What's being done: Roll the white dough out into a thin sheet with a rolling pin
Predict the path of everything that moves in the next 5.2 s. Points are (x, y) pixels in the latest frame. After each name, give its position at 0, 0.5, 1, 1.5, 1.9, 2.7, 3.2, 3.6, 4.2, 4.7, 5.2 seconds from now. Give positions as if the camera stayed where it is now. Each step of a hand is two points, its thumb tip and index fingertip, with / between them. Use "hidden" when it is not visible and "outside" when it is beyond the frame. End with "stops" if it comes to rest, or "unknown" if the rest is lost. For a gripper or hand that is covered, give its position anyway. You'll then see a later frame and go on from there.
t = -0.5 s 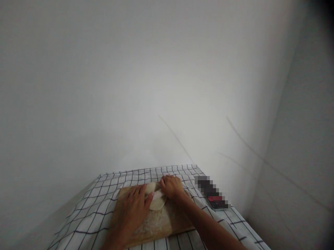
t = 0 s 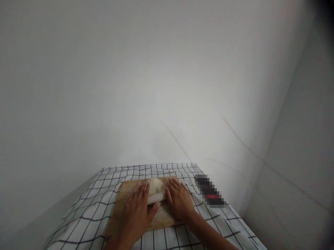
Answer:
white rolling pin: (155, 198) (157, 199) (160, 216) (172, 199) (180, 188) (155, 197) (157, 193) (159, 195) (160, 198) (160, 192) (161, 197)
left hand: (156, 203)/(149, 185) (153, 195)/(150, 183) (154, 188)/(153, 179) (150, 187)/(149, 177) (147, 191)/(155, 181) (148, 181)/(152, 182) (146, 184)/(147, 181) (148, 185)/(148, 180) (150, 188)/(151, 182) (149, 186)/(149, 184) (151, 189)/(152, 183)
right hand: (167, 188)/(165, 185) (168, 193)/(168, 196) (174, 187)/(178, 204) unknown

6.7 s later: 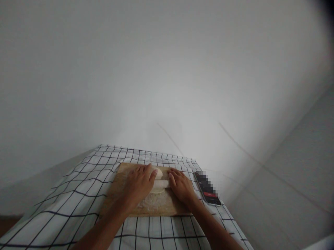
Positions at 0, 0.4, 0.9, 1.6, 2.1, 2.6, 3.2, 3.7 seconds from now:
white rolling pin: (160, 184) (160, 190) (156, 179) (157, 186) (156, 185) (157, 180) (159, 193) (157, 185)
left hand: (153, 174)/(153, 168) (150, 178)/(155, 173) (148, 170)/(147, 165) (147, 178)/(148, 170) (147, 177)/(148, 170) (147, 171)/(149, 165) (149, 196)/(153, 178) (149, 179)/(148, 170)
right hand: (171, 174)/(167, 172) (173, 192)/(167, 186) (167, 164)/(168, 171) (171, 182)/(167, 180) (169, 180)/(166, 180) (169, 170)/(166, 172) (172, 197)/(169, 184) (169, 176)/(165, 175)

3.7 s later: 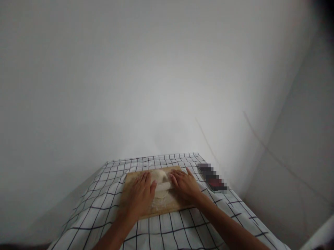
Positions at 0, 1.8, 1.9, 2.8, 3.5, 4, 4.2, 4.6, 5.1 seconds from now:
white rolling pin: (163, 186) (162, 181) (161, 180) (164, 186) (162, 188) (161, 180) (161, 181) (162, 184) (163, 191)
left hand: (154, 183)/(152, 174) (154, 179)/(152, 171) (153, 176)/(151, 170) (159, 184)/(154, 171) (158, 191)/(154, 178) (153, 175)/(151, 170) (154, 175)/(151, 168) (157, 180)/(152, 170) (158, 194)/(154, 177)
right hand: (171, 176)/(169, 176) (166, 166)/(165, 166) (165, 165)/(163, 164) (173, 176)/(170, 173) (171, 180)/(168, 177) (166, 165)/(163, 162) (169, 169)/(167, 165) (172, 174)/(169, 172) (174, 191)/(172, 180)

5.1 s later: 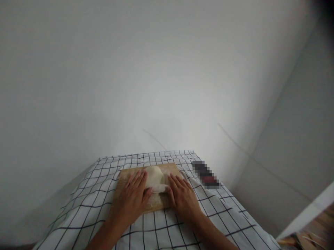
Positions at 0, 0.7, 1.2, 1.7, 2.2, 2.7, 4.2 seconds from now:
white rolling pin: (158, 188) (155, 187) (155, 179) (153, 177) (156, 182) stops
left hand: (152, 191)/(149, 174) (150, 189)/(147, 176) (148, 176)/(147, 171) (146, 171)/(147, 168) (151, 183)/(149, 170) (148, 179)/(149, 170) (144, 177)/(147, 169)
right hand: (169, 188)/(167, 177) (166, 178)/(163, 174) (159, 163)/(160, 166) (155, 161)/(157, 165) (166, 171)/(163, 170) (162, 166)/(160, 167) (166, 173)/(166, 178)

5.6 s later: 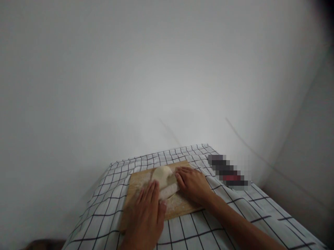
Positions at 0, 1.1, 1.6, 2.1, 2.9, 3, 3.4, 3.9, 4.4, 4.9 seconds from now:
white rolling pin: (168, 192) (167, 188) (166, 193) (167, 183) (168, 184) (169, 184) (168, 189) (168, 183) (167, 179) (168, 185)
left hand: (162, 203)/(160, 183) (160, 183)/(154, 171) (163, 202)/(157, 183) (158, 173)/(159, 166) (161, 176)/(159, 165) (161, 179)/(158, 167) (162, 199)/(159, 180) (158, 175)/(161, 166) (166, 160)/(166, 155) (162, 183)/(156, 165)

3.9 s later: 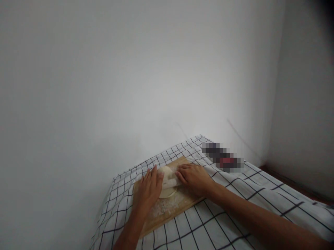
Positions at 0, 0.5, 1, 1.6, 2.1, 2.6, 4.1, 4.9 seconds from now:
white rolling pin: (169, 183) (168, 180) (169, 185) (168, 186) (169, 180) (169, 183) (173, 194) (172, 186)
left hand: (159, 179)/(160, 169) (164, 162)/(163, 157) (163, 185)/(154, 170) (159, 190)/(161, 178) (159, 170)/(163, 163) (160, 184)/(159, 170) (164, 197)/(160, 178) (162, 182)/(160, 170)
right hand: (176, 172)/(180, 176) (177, 172)/(178, 176) (175, 175)/(179, 178) (175, 176)/(180, 180) (177, 171)/(179, 173) (177, 173)/(180, 175) (181, 180)/(177, 177) (175, 168)/(175, 168)

